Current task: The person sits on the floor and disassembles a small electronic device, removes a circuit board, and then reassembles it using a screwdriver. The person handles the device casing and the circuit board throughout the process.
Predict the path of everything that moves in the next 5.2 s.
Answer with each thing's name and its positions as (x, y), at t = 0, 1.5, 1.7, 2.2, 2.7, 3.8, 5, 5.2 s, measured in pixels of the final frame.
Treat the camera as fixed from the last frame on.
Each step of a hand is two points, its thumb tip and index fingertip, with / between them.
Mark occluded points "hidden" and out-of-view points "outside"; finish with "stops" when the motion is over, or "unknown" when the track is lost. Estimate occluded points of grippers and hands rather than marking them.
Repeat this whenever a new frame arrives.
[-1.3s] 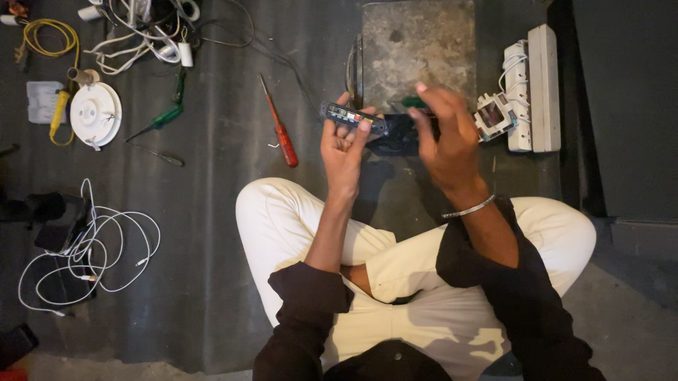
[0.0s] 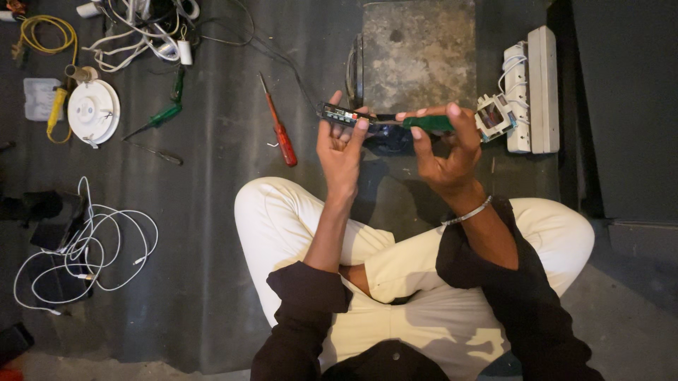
green-handled screwdriver: (411, 123) (409, 116) (411, 121) (406, 112) (410, 118) (401, 114) stops
right hand: (416, 127)/(451, 106) (405, 122)/(445, 100) (405, 125)/(452, 109) (399, 122)/(435, 92) (397, 128)/(437, 98) (407, 118)/(431, 83) (410, 112)/(436, 81) (409, 117)/(440, 90)

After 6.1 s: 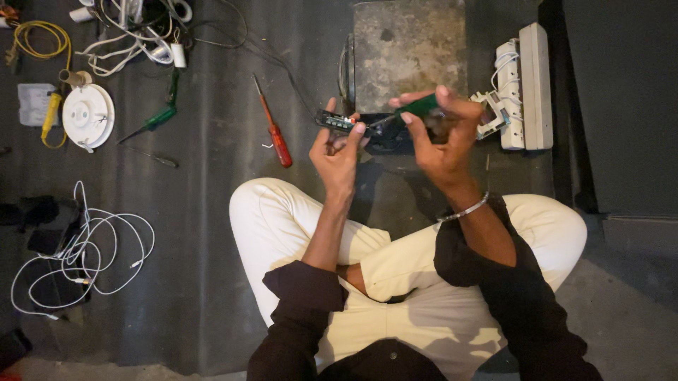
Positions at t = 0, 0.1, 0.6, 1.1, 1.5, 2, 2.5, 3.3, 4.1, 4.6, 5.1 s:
green-handled screwdriver: (405, 112) (406, 112) (399, 110) (401, 116) (401, 115) (408, 110) (405, 115) (417, 112) (410, 109) (419, 107) (411, 112)
left hand: (361, 126)/(335, 101) (361, 125)/(334, 98) (358, 124)/(332, 98) (356, 124)/(331, 98) (351, 122)/(325, 95) (357, 121)/(332, 88) (359, 122)/(344, 99) (365, 124)/(352, 102) (362, 125)/(348, 105) (368, 128)/(355, 107) (362, 127)/(350, 104)
right hand: (406, 116)/(436, 92) (406, 115)/(443, 93) (411, 116)/(433, 91) (407, 118)/(436, 99) (412, 118)/(434, 92) (417, 112)/(452, 71) (410, 119)/(448, 93) (413, 114)/(461, 85) (408, 115)/(445, 80) (404, 111)/(463, 69) (401, 121)/(443, 89)

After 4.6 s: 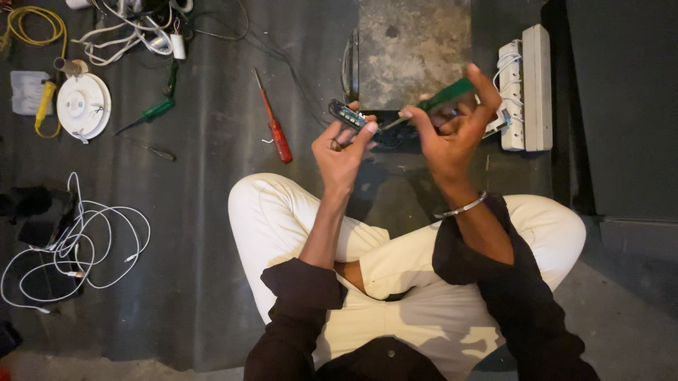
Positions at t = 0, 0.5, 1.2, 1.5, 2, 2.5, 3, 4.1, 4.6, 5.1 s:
small black device casing with circuit board: (351, 116) (346, 116) (343, 117) (341, 116) (346, 119) (338, 115) (327, 116) (331, 119) (332, 124) (354, 127)
green-handled screwdriver: (425, 106) (418, 111) (412, 113) (415, 116) (435, 105) (420, 81) stops
left hand: (372, 126)/(358, 104) (366, 124)/(353, 101) (364, 124)/(349, 102) (362, 124)/(347, 102) (365, 125)/(349, 102) (346, 117)/(347, 105) (335, 114)/(331, 100) (338, 115)/(315, 97) (315, 115)/(324, 94) (337, 114)/(351, 92)
right hand: (409, 110)/(472, 68) (406, 120)/(452, 88) (407, 119)/(445, 89) (403, 119)/(447, 96) (428, 104)/(479, 79) (423, 101)/(432, 88) (399, 116)/(400, 103) (352, 162)/(352, 157) (373, 147)/(375, 140) (401, 115)/(400, 103)

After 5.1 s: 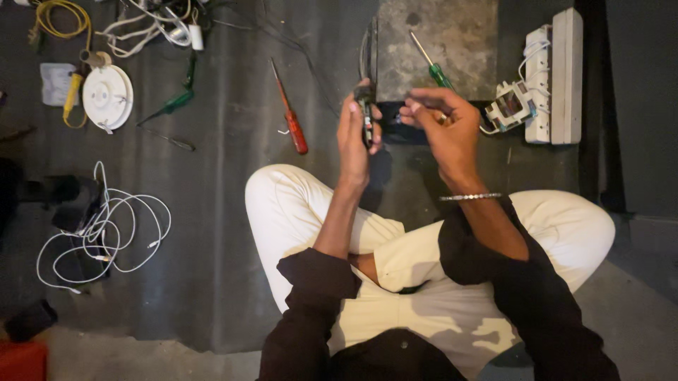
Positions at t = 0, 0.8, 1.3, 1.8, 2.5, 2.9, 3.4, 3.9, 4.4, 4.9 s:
small black device casing with circuit board: (367, 116) (317, 113) (324, 118) (348, 109) (372, 113) (380, 116) (384, 117) stops
left hand: (349, 104)/(363, 81) (307, 102)/(313, 94) (315, 107)/(322, 101) (345, 101)/(348, 82) (378, 116)/(380, 93) (385, 120)/(385, 98) (391, 122)/(389, 98) stops
right hand: (415, 104)/(414, 92) (379, 171)/(376, 160) (374, 183)/(375, 182) (384, 117)/(387, 106) (403, 113)/(404, 106) (400, 121)/(403, 108) (398, 123)/(401, 117) stops

